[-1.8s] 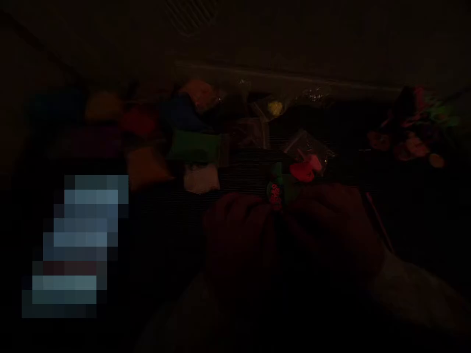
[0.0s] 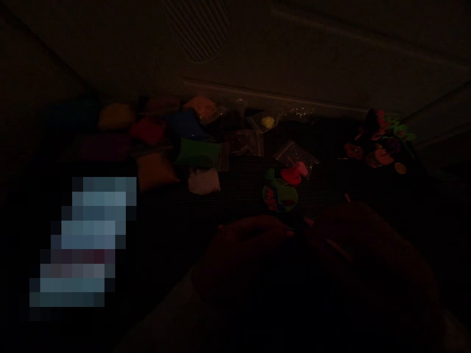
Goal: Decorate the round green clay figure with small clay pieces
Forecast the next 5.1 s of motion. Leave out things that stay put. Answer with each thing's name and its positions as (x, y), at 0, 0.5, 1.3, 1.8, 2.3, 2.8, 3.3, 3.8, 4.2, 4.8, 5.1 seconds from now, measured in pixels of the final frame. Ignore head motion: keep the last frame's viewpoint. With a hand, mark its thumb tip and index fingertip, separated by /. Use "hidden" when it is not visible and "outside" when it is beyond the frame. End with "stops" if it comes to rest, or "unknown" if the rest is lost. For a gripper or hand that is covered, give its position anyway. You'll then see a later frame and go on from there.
small pink clay piece: hidden (296, 249) (298, 254) (302, 257) (285, 217) (282, 208) (279, 208) (277, 209) (273, 206) stops
left hand: (286, 232)/(289, 234) (289, 245)/(289, 246) (293, 253)/(294, 248) (300, 258)/(301, 256) (255, 202)/(257, 192) (259, 199)/(268, 187) (262, 200)/(269, 189) (261, 201)/(267, 186) stops
right hand: (317, 247)/(311, 238) (302, 264)/(301, 255) (309, 267)/(305, 257) (320, 275)/(312, 269) (294, 226)/(291, 218) (288, 219)/(283, 212) (286, 217)/(281, 213) (298, 217)/(293, 209) (288, 217)/(283, 209) (292, 220)/(287, 212) (285, 219)/(277, 213)

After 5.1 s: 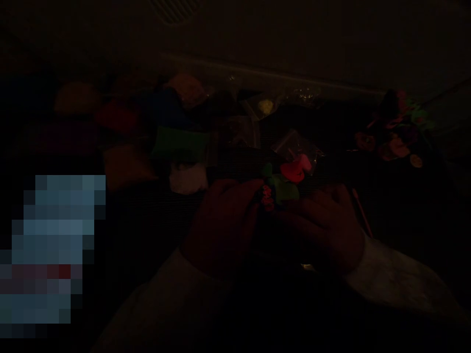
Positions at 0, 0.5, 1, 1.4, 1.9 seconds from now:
right hand: (284, 223)/(275, 215) (285, 223)/(274, 214) (289, 225)/(280, 213) (289, 222)/(277, 212) (304, 224)/(299, 208)

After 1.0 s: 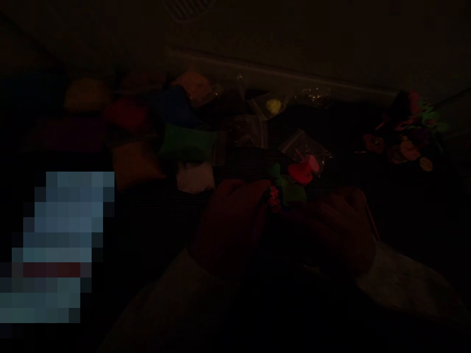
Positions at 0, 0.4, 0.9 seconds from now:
right hand: (296, 227)/(287, 215) (296, 224)/(285, 213) (313, 226)/(308, 210)

